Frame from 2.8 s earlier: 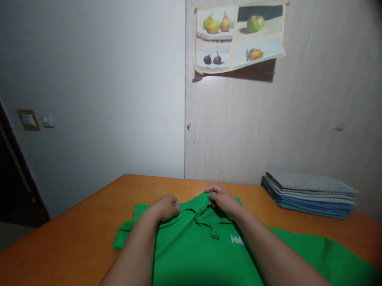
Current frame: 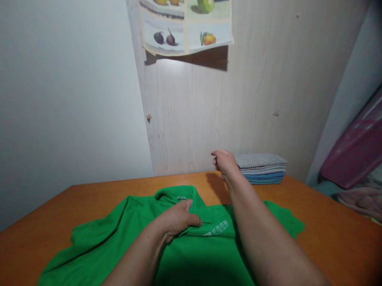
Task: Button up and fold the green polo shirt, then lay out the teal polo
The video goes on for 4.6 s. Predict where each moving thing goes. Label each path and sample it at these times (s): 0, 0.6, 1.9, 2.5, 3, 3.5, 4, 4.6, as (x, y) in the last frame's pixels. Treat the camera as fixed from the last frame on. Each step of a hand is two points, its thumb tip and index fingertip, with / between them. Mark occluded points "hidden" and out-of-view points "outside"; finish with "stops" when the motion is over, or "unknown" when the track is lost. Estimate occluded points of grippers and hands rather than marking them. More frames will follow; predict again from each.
left hand: (206, 224)/(205, 216) (207, 220)/(209, 219) (198, 214)/(195, 207) (208, 225)/(212, 216) (205, 227)/(205, 229) (209, 237)/(212, 228) (202, 234)/(207, 238) (210, 227)/(204, 233)
right hand: (213, 153)/(212, 156) (211, 144)/(210, 148) (239, 227)/(230, 221) (247, 234)/(243, 238) (244, 236)/(245, 241) (240, 232)/(230, 219) (234, 224)/(231, 224) (231, 213)/(229, 216)

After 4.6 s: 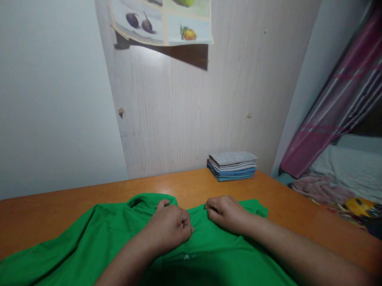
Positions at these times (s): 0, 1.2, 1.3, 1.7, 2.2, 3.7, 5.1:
green polo shirt: (164, 269) (169, 255) (169, 256) (169, 252) (171, 250) (173, 262) (172, 272)
left hand: (191, 229)/(185, 237) (186, 205)/(185, 206) (187, 208)/(184, 207) (181, 210)/(172, 200) (181, 211)/(170, 198) (254, 224)/(259, 214) (237, 213)/(240, 212)
right hand: (211, 211)/(210, 215) (224, 183)/(223, 184) (223, 183)/(220, 183) (202, 218)/(198, 201) (203, 212)/(199, 197) (263, 192)/(263, 196) (257, 186)/(255, 181)

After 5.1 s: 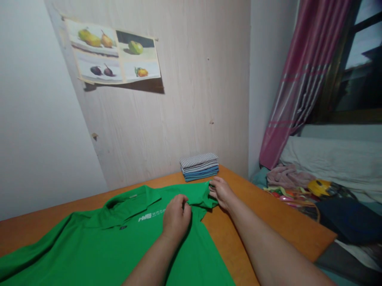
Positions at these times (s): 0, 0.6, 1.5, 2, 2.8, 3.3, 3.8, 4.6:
left hand: (186, 205)/(189, 205) (200, 221)/(198, 220) (200, 224)/(202, 223) (203, 223)/(204, 221) (196, 209)/(199, 209) (199, 211)/(200, 212) (205, 219)/(202, 222) (207, 220)/(202, 224)
right hand: (208, 182)/(210, 179) (214, 182)/(217, 177) (206, 186)/(211, 174) (210, 177)/(206, 177) (216, 174)/(215, 178) (210, 201)/(202, 189) (215, 191)/(214, 189) (211, 191)/(213, 194)

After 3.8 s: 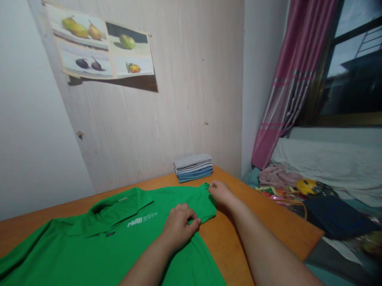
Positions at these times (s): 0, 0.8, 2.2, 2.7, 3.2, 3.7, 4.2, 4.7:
green polo shirt: (115, 259) (112, 264) (103, 255) (108, 246) (110, 247) (100, 261) (128, 277) (124, 278)
left hand: (199, 221)/(195, 225) (200, 222)/(196, 226) (170, 194)/(172, 194) (180, 194)/(173, 188) (180, 192)/(172, 186) (180, 192)/(173, 187) (163, 208)/(163, 201) (80, 261)/(85, 253)

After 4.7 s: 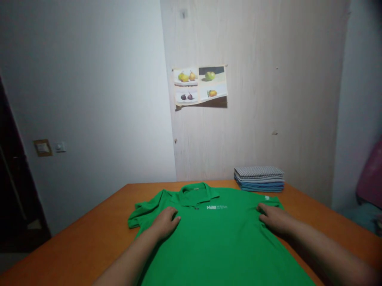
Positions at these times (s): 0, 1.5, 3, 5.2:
green polo shirt: (203, 242) (189, 244) (190, 245) (194, 247)
left hand: (180, 217)/(180, 214) (149, 205)/(149, 211) (141, 206)/(135, 213) (133, 213)/(130, 213)
right hand: (263, 216)/(258, 214) (185, 213)/(190, 203) unknown

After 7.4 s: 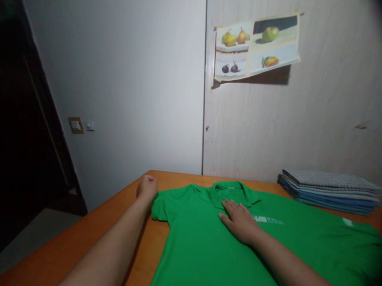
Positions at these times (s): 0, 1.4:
left hand: (160, 181)/(161, 181) (200, 184)/(200, 186)
right hand: (220, 216)/(222, 204) (231, 206)/(227, 203)

